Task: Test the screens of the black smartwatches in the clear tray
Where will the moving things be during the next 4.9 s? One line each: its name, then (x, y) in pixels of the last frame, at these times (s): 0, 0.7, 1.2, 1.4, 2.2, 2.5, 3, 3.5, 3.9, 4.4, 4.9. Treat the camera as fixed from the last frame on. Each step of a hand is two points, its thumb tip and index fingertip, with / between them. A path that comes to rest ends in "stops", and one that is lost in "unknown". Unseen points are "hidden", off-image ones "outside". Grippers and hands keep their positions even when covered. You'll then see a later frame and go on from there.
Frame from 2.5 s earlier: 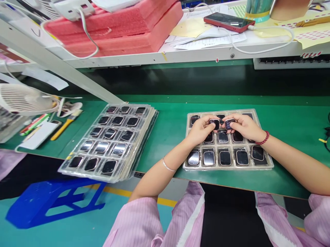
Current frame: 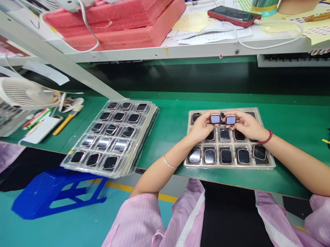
left hand: (213, 129)/(220, 115) (221, 126)/(220, 115) (219, 127)/(220, 113) (220, 125)/(219, 115) (222, 123)/(220, 120) (219, 118)/(220, 118) (218, 123)/(223, 112) (220, 123)/(221, 116) (219, 126)/(220, 115) stops
right hand: (233, 128)/(222, 116) (230, 125)/(224, 117) (231, 127)/(224, 117) (232, 126)/(224, 119) (229, 123)/(223, 120) (228, 125)/(225, 123) (228, 129)/(226, 123) (228, 128)/(225, 121) (231, 128)/(223, 120) (230, 129)/(224, 121) (229, 126)/(225, 122)

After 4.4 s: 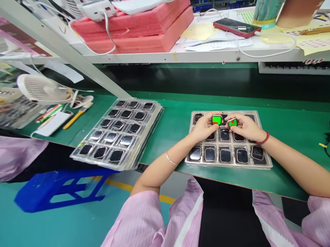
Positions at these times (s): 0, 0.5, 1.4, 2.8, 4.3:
black smartwatch: (217, 119) (217, 121) (215, 119) (212, 111) (219, 122)
black smartwatch: (233, 123) (232, 124) (231, 123) (237, 111) (234, 122)
left hand: (219, 127)/(222, 115) (220, 127)/(223, 116) (218, 125)/(221, 113) (210, 108)/(219, 114) (220, 126)/(224, 116)
right hand: (230, 129)/(225, 122) (229, 126)/(226, 122) (230, 127)/(223, 118) (239, 109)/(230, 114) (229, 126)/(228, 121)

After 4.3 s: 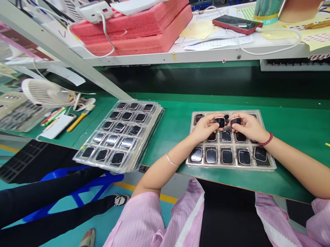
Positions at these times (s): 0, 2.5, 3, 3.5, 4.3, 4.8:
black smartwatch: (220, 122) hidden (155, 163) (180, 144) (219, 117) (179, 158)
black smartwatch: (236, 122) hidden hidden (185, 206) (237, 117) (313, 150)

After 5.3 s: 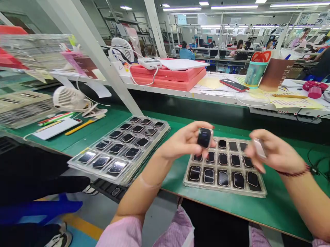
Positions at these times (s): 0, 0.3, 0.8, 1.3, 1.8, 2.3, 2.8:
black smartwatch: (204, 137) (215, 141) (215, 142) (216, 140) (220, 145) stops
black smartwatch: (242, 146) (231, 142) (227, 144) (226, 142) (225, 145) stops
left hand: (201, 149)/(208, 132) (220, 141)/(220, 138) (217, 148)/(218, 140) (218, 143)/(219, 134) (221, 149)/(220, 137) stops

